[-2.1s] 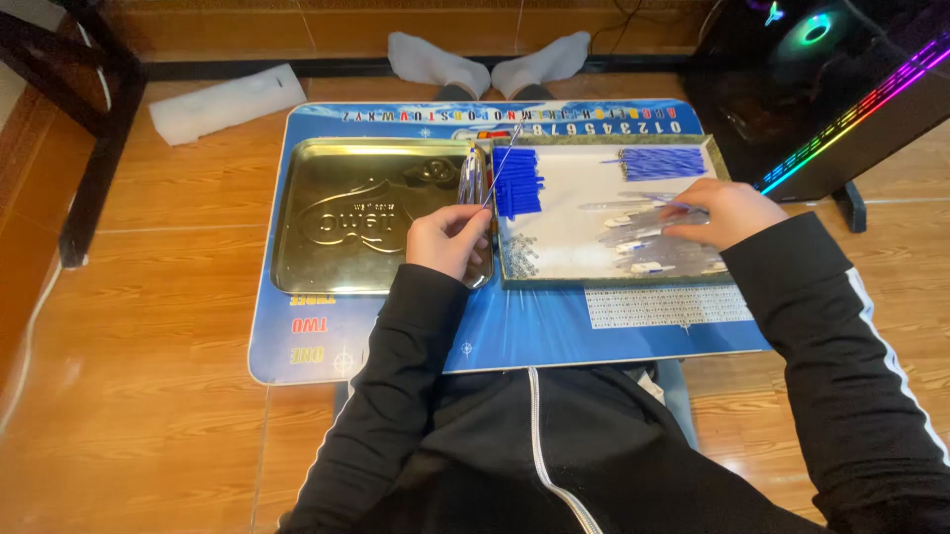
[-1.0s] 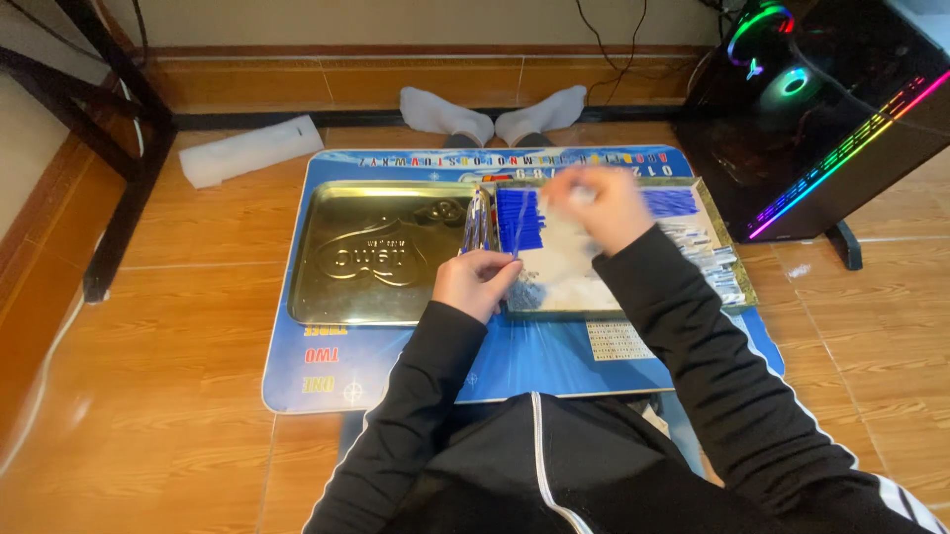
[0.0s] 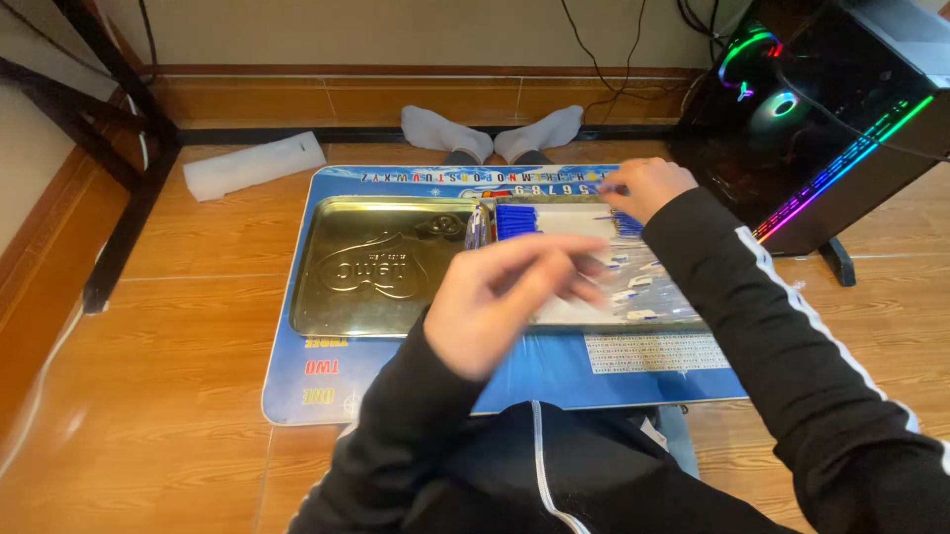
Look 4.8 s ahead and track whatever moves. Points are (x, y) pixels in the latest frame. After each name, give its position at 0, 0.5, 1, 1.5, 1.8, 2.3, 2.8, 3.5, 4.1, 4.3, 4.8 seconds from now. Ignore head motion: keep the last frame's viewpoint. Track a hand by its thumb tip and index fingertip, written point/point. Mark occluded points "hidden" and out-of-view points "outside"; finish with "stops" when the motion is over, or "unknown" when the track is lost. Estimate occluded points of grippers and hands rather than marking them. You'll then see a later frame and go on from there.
blue ink refill: (612, 187) hidden hidden hidden (882, 219) (593, 233) (587, 213) (568, 231) (563, 237) (566, 231) (568, 209)
clear pen with white clip: hidden (479, 255) (479, 255) (479, 255) (479, 255) (466, 255) (442, 230) (499, 236) (506, 248) (513, 256) (514, 249)
blue pen plunger: hidden hidden hidden hidden hidden hidden hidden (462, 222) (475, 220) (488, 219) (521, 216)
left hand: (568, 259)/(603, 246) outside/(738, 394) outside/(739, 382) outside/(768, 397) (587, 508)/(741, 324) (464, 264)/(450, 257) (441, 253)/(432, 251) (506, 225)/(502, 221) (514, 233)/(508, 226) (531, 245)/(518, 234) (530, 257)/(518, 246)
right hand: (607, 196)/(605, 191) (923, 361)/(918, 332) unknown

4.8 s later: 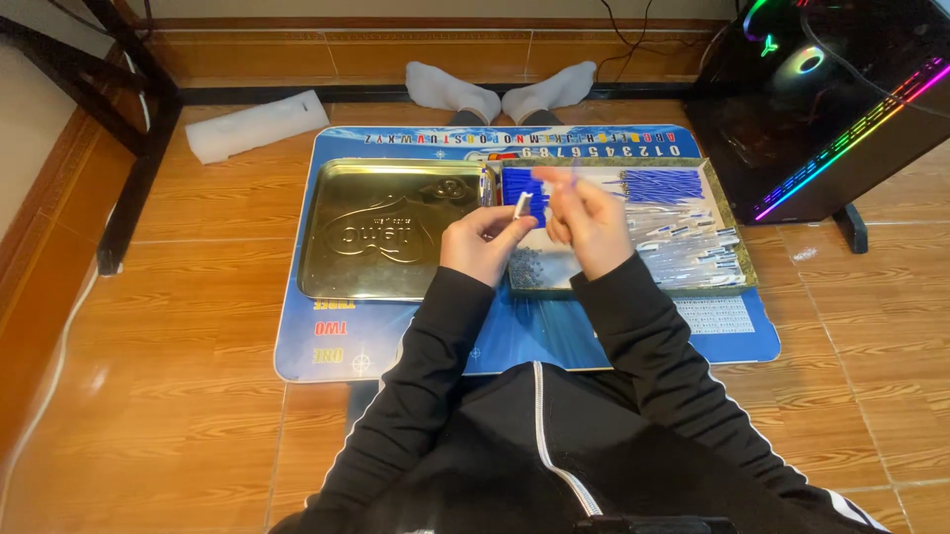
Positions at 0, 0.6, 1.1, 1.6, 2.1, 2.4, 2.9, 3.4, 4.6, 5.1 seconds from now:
blue ink refill: (576, 171) (635, 144) (599, 142) (585, 171) (553, 163) (552, 202) (575, 152) (617, 120) (676, 223) (666, 188)
clear pen with white clip: (520, 212) (542, 221) (524, 216) (514, 213) (513, 216) (502, 227) (538, 195) (565, 123) (643, 227) hidden
blue pen plunger: (527, 177) (572, 174) (551, 176) (544, 178) (522, 169) hidden hidden hidden hidden hidden
blue ink refill: hidden hidden hidden hidden hidden hidden hidden (528, 215) (502, 188) (538, 199)
left hand: (536, 220)/(524, 209) (546, 218)/(552, 225) (528, 216)/(532, 214) (516, 215)/(520, 211) (512, 217)/(513, 207) (482, 208)/(477, 189) (526, 236)/(527, 231) (527, 241)/(527, 239) (507, 227)/(509, 224) (522, 243)/(520, 239)
right hand: (560, 181)/(534, 174) (594, 141)/(570, 144) (561, 146)/(552, 156) (562, 185)/(559, 174) (529, 176)/(532, 168) (527, 211)/(518, 222) (555, 170)/(552, 163) (565, 125)/(559, 129) (664, 235)/(666, 229) (640, 188)/(626, 185)

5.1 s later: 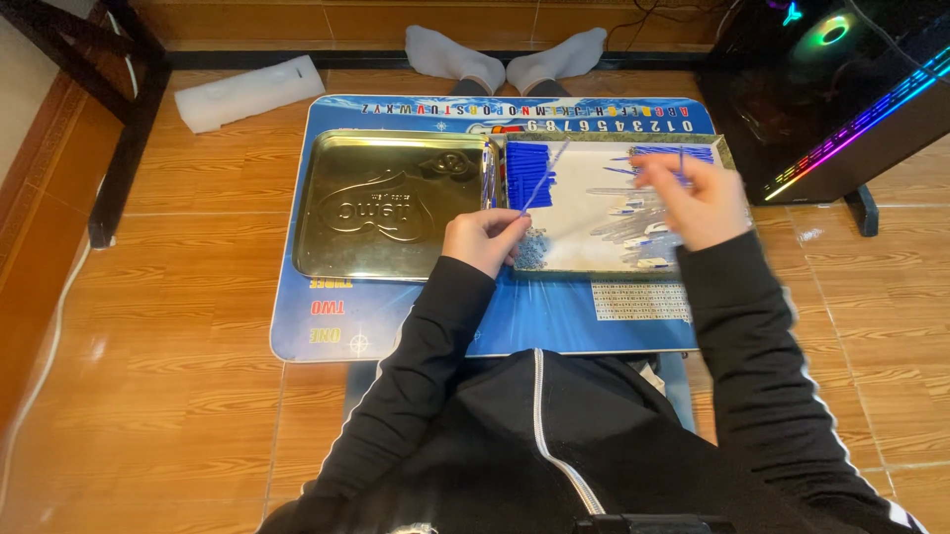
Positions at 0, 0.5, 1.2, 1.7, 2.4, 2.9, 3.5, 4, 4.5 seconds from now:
blue ink refill: (681, 166) (622, 137) (523, 230) (536, 228) (631, 108) (661, 142) (680, 146) (656, 129) (629, 105)
blue ink refill: (545, 177) (547, 181) (491, 154) (479, 160) hidden hidden hidden hidden hidden
clear pen with white clip: (485, 175) hidden hidden hidden hidden (485, 181) (482, 187) (457, 169) (560, 158)
left hand: (526, 222)/(525, 218) (529, 225)/(526, 217) (495, 201)/(496, 200) (492, 200)/(495, 200) (490, 214)/(491, 205) (489, 229)/(490, 222) (480, 231)/(480, 225) (451, 206)/(440, 182) (526, 207)/(528, 172)
right hand: (653, 166)/(638, 162) (573, 137)/(567, 134) (519, 249)/(519, 242) (522, 250)/(524, 237) (610, 109)/(614, 108) (663, 151)/(662, 143) (681, 153)/(678, 149) (648, 134)/(646, 126) (595, 114)/(583, 118)

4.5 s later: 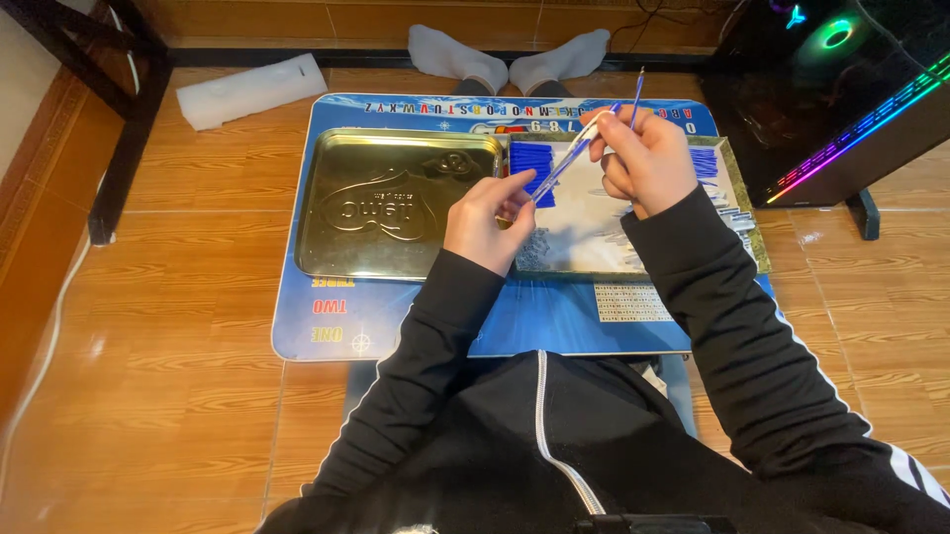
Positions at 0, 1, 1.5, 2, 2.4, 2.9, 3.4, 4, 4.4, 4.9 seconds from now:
blue ink refill: (635, 107) (581, 174) (559, 201) (576, 183) (575, 173) (603, 145) (631, 145) (619, 123) (580, 135) (578, 139)
clear pen with white clip: (566, 160) (522, 228) (505, 196) (520, 205) (518, 206) (522, 192) (541, 196) (516, 191) (493, 193) (481, 179)
blue pen plunger: (615, 108) (514, 149) (474, 166) (496, 162) (498, 165) (527, 167) (560, 170) (551, 145) (533, 153) hidden
left hand: (530, 209)/(533, 173) (524, 192)/(518, 185) (501, 186)/(488, 177) (533, 191)/(518, 173) (533, 195)/(520, 181) (535, 205)/(522, 186) (543, 213)/(536, 195) (513, 197)/(514, 195) (495, 190)/(496, 185) (485, 152)/(483, 142)
right hand: (601, 116)/(589, 120) (573, 152)/(545, 168) (527, 190)/(509, 184) (548, 172)/(523, 175) (555, 171)/(534, 173) (580, 161)/(555, 151) (572, 153)/(564, 151) (572, 125)/(566, 125) (538, 150)/(545, 144) (533, 147)/(534, 145)

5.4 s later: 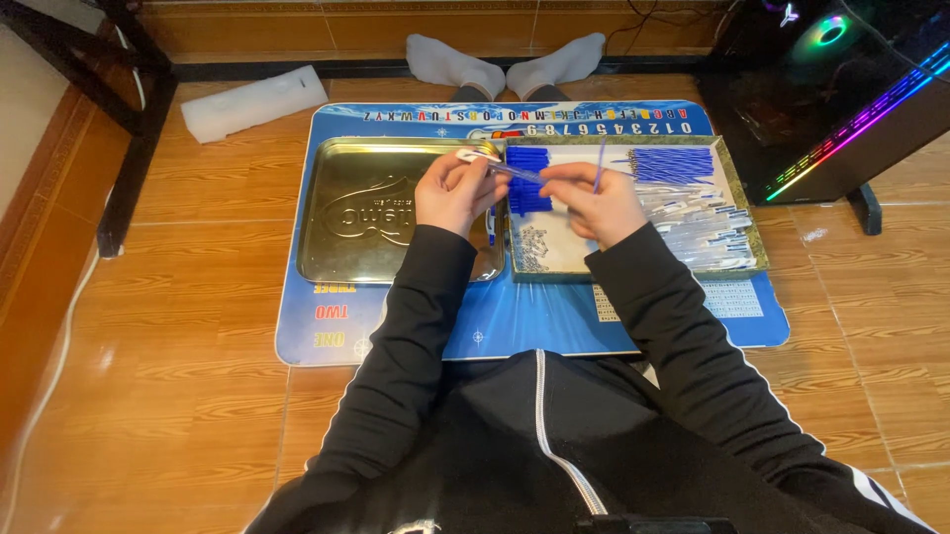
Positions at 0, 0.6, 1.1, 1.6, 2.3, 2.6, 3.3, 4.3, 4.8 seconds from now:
blue ink refill: (600, 168) (628, 120) (778, 37) (664, 159) (683, 182) (648, 137) hidden (570, 170) (646, 89)
clear pen with white clip: (508, 169) (559, 144) (684, 58) (660, 183) hidden hidden hidden hidden hidden
blue ink refill: hidden hidden (528, 169) (526, 163) (531, 159) (547, 171) (494, 142) (522, 172) hidden
left hand: (484, 160)/(475, 155) (536, 209)/(530, 209) (518, 206)/(516, 200) (519, 204)/(513, 199) (520, 206)/(513, 201) (529, 213)/(520, 204) (500, 191)/(500, 191) (515, 202)/(512, 202) (488, 199)/(486, 190)
right hand: (546, 184)/(542, 171) (560, 127)/(558, 127) (695, 37)/(682, 37) (646, 187)/(645, 175) (667, 209)/(667, 196) (604, 140)/(586, 129) (531, 227)/(529, 219) (538, 169)/(529, 173) (602, 107)/(603, 101)

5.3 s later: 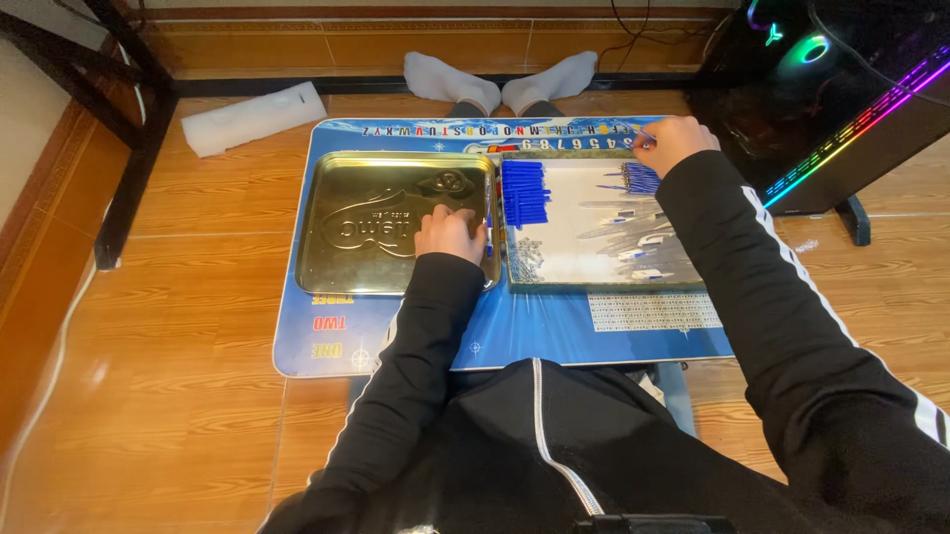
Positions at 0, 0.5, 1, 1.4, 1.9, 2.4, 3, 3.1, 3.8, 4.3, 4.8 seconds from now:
blue ink refill: (644, 136) (664, 147) (662, 119) (625, 114) (603, 164) (555, 189) (562, 174) (564, 175) (606, 143) (626, 115) (551, 154)
clear pen with white clip: (488, 203) (490, 201) (480, 201) (462, 193) (477, 168) (491, 170) (507, 198) (508, 199) (540, 204) (573, 244) (581, 270)
blue pen plunger: hidden hidden hidden hidden (441, 168) (453, 166) (482, 174) (482, 172) (555, 179) (557, 133) (519, 165)
left hand: (483, 229)/(470, 218) (494, 231)/(484, 221) (478, 231)/(464, 228) (452, 210)/(442, 211) (468, 166)/(456, 144) (485, 168)/(480, 147) (517, 193)/(510, 182) (519, 194)/(511, 182) (549, 217)/(543, 204) (571, 253)/(574, 250) (582, 279)/(585, 274)
right hand: (642, 150)/(640, 146) (658, 166)/(654, 162) (653, 142)/(658, 138) (610, 132)/(613, 156) (565, 152)/(546, 160) (523, 176)/(504, 169) (541, 166)/(522, 177) (543, 165)/(526, 180) (566, 163)/(555, 158) (580, 132)/(578, 124) (525, 169)/(529, 167)

